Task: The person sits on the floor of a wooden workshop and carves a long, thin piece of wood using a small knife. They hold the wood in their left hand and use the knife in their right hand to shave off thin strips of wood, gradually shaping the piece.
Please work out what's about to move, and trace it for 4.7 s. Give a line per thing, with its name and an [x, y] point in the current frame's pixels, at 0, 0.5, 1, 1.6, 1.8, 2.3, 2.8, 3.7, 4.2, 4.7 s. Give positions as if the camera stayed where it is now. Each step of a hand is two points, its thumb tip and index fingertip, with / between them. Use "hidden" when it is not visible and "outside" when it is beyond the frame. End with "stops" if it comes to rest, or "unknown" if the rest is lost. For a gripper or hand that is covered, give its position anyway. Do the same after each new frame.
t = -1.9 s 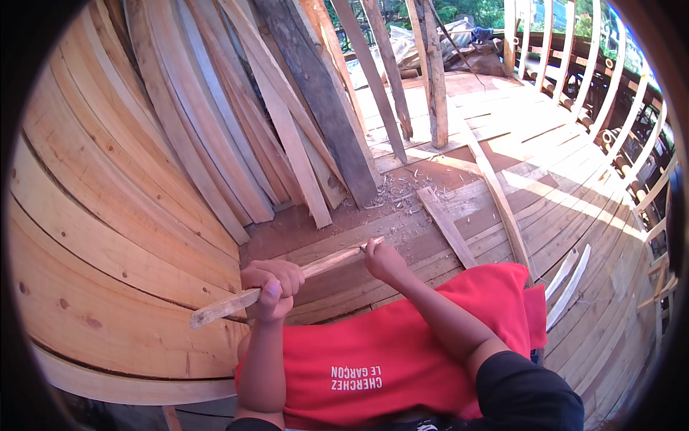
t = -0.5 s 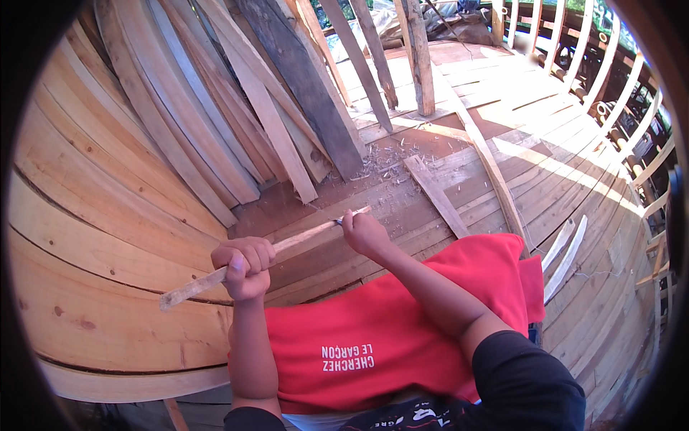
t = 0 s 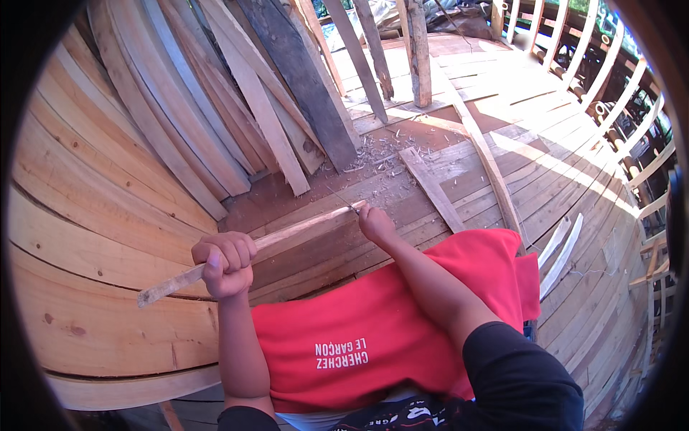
long tapered piece of wood: [256, 246] [241, 244] [249, 239] [248, 239] [244, 241] [249, 237] [244, 244] [246, 241] [247, 239] [249, 235]
small thin-bladed knife: [354, 209] [321, 212] [349, 204] [335, 207] [326, 209] [351, 199] [315, 213] [320, 211] [340, 204] [349, 200]
left hand: [214, 252]/[219, 268] [193, 250]/[205, 271] [199, 245]/[209, 266] [198, 244]/[208, 268] [194, 242]/[204, 267] [201, 237]/[211, 264] [197, 247]/[204, 270] [197, 242]/[206, 267] [196, 238]/[204, 264] [197, 236]/[206, 262]
right hand: [362, 202]/[362, 221] [327, 215]/[333, 227] [353, 207]/[360, 221] [337, 212]/[345, 226] [330, 210]/[341, 224] [357, 205]/[362, 220] [322, 215]/[329, 225] [331, 212]/[336, 221] [340, 208]/[344, 218] [353, 207]/[356, 219]

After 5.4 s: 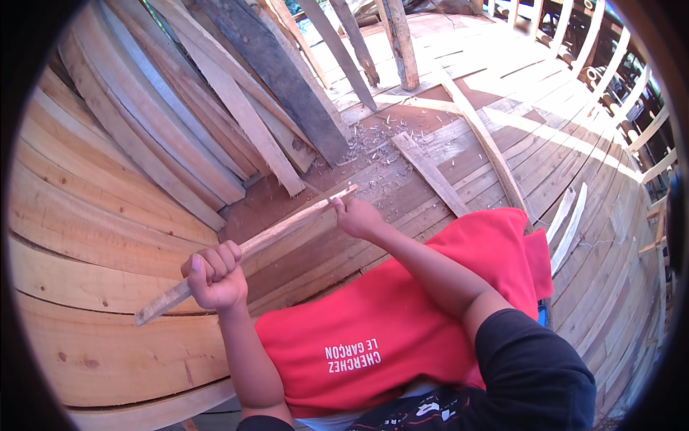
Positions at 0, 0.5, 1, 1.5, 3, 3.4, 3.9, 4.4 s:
small thin-bladed knife: [329, 199] [361, 192] [320, 205] [348, 190] [317, 205] [341, 193] [322, 204] [335, 198]
right hand: [337, 201]/[348, 214] [371, 186]/[374, 204] [332, 206]/[339, 211] [350, 196]/[356, 208] [337, 204]/[343, 214] [345, 200]/[352, 210] [337, 199]/[345, 211] [341, 199]/[350, 211]

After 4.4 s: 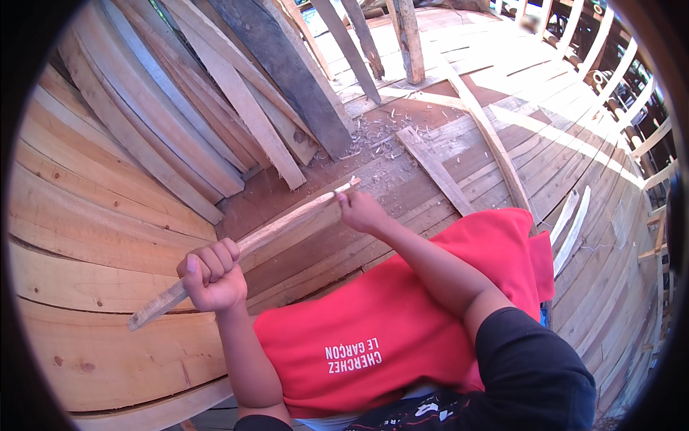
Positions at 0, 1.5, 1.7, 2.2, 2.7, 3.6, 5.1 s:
long tapered piece of wood: [244, 246] [247, 248] [244, 249] [243, 246] [245, 239] [237, 242] [233, 262]
small thin-bladed knife: [336, 193] [335, 196] [326, 199] [343, 192] [352, 183] [361, 195] [329, 209]
left hand: [189, 257]/[203, 280] [199, 266]/[208, 285] [194, 265]/[204, 284] [190, 259]/[202, 281] [185, 252]/[199, 275] [177, 252]/[193, 276] [209, 247]/[226, 267]
right hand: [342, 194]/[351, 206] [343, 195]/[354, 208] [334, 197]/[344, 212] [343, 195]/[352, 209] [351, 192]/[357, 203] [364, 197]/[371, 206] [336, 201]/[343, 222]

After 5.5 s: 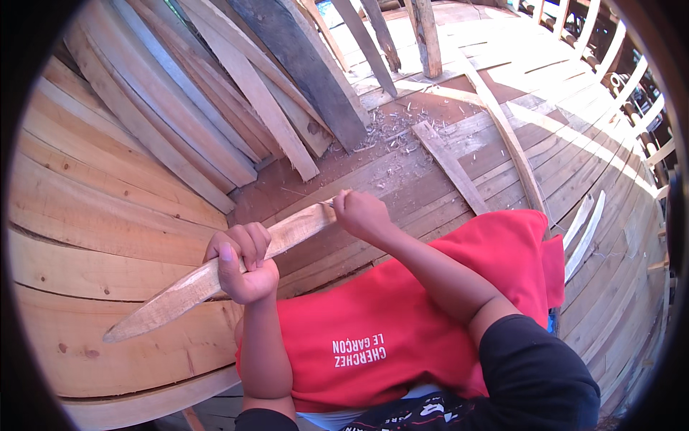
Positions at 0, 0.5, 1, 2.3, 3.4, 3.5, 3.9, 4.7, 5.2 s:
long tapered piece of wood: [235, 261] [228, 254] [229, 267] [218, 261] [211, 259] [210, 257] [213, 259] [225, 259] [226, 261]
small thin-bladed knife: [329, 205] [327, 205] [333, 199] [342, 193] [339, 196] [334, 178] [334, 185] [349, 200] [338, 195]
left hand: [225, 246]/[241, 262] [211, 236]/[227, 256] [228, 238]/[244, 259] [239, 234]/[247, 251] [220, 230]/[232, 248] [221, 230]/[233, 248] [228, 227]/[240, 246] [238, 233]/[249, 248] unknown
right hand: [343, 193]/[351, 213] [341, 194]/[350, 214] [347, 193]/[356, 213] [355, 185]/[363, 202] [346, 192]/[356, 205] [338, 192]/[347, 202] [348, 194]/[356, 204] [349, 199]/[358, 211] [344, 196]/[353, 207]

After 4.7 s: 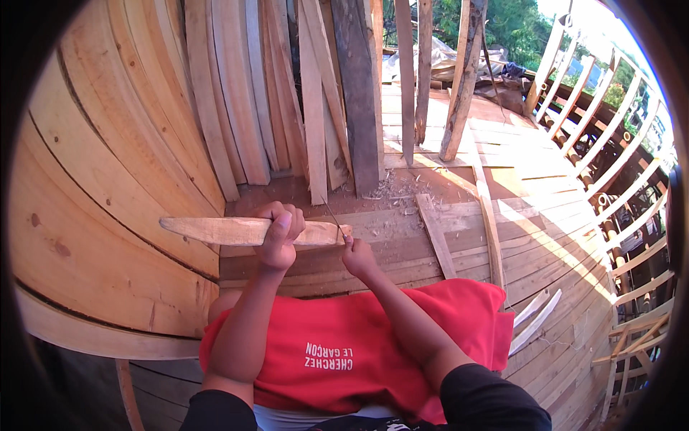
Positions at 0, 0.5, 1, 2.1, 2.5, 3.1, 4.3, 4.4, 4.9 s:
small thin-bladed knife: [343, 234] [338, 226] [340, 230] [354, 243] [340, 233] [351, 231] [342, 232] [349, 231] [326, 229]

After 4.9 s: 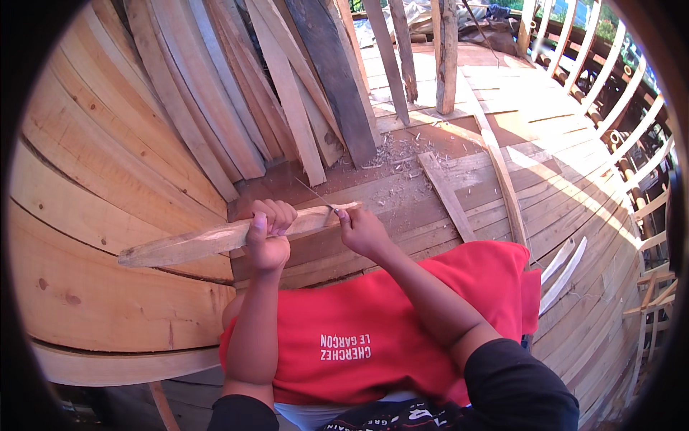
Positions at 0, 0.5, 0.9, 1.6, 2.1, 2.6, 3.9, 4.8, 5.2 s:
long tapered piece of wood: [242, 234] [264, 226] [266, 231] [257, 237] [249, 233] [247, 234] [235, 233] stops
small thin-bladed knife: [332, 208] [367, 210] [346, 211] [343, 211] [356, 208] [358, 210] [351, 194] [352, 207] [343, 192]
left hand: [259, 214]/[266, 230] [281, 219]/[273, 237] [274, 220]/[267, 237] [284, 221]/[276, 238] [284, 217]/[278, 233] [286, 219]/[280, 236] [279, 215]/[274, 234] [274, 211]/[272, 232] [276, 210]/[272, 231]
right hand: [347, 211]/[354, 224] [366, 210]/[372, 223] [351, 211]/[356, 224] [355, 210]/[363, 222] [360, 204]/[367, 222] [363, 211]/[371, 223] [355, 201]/[361, 214] [358, 203]/[364, 214] [350, 203]/[356, 215]

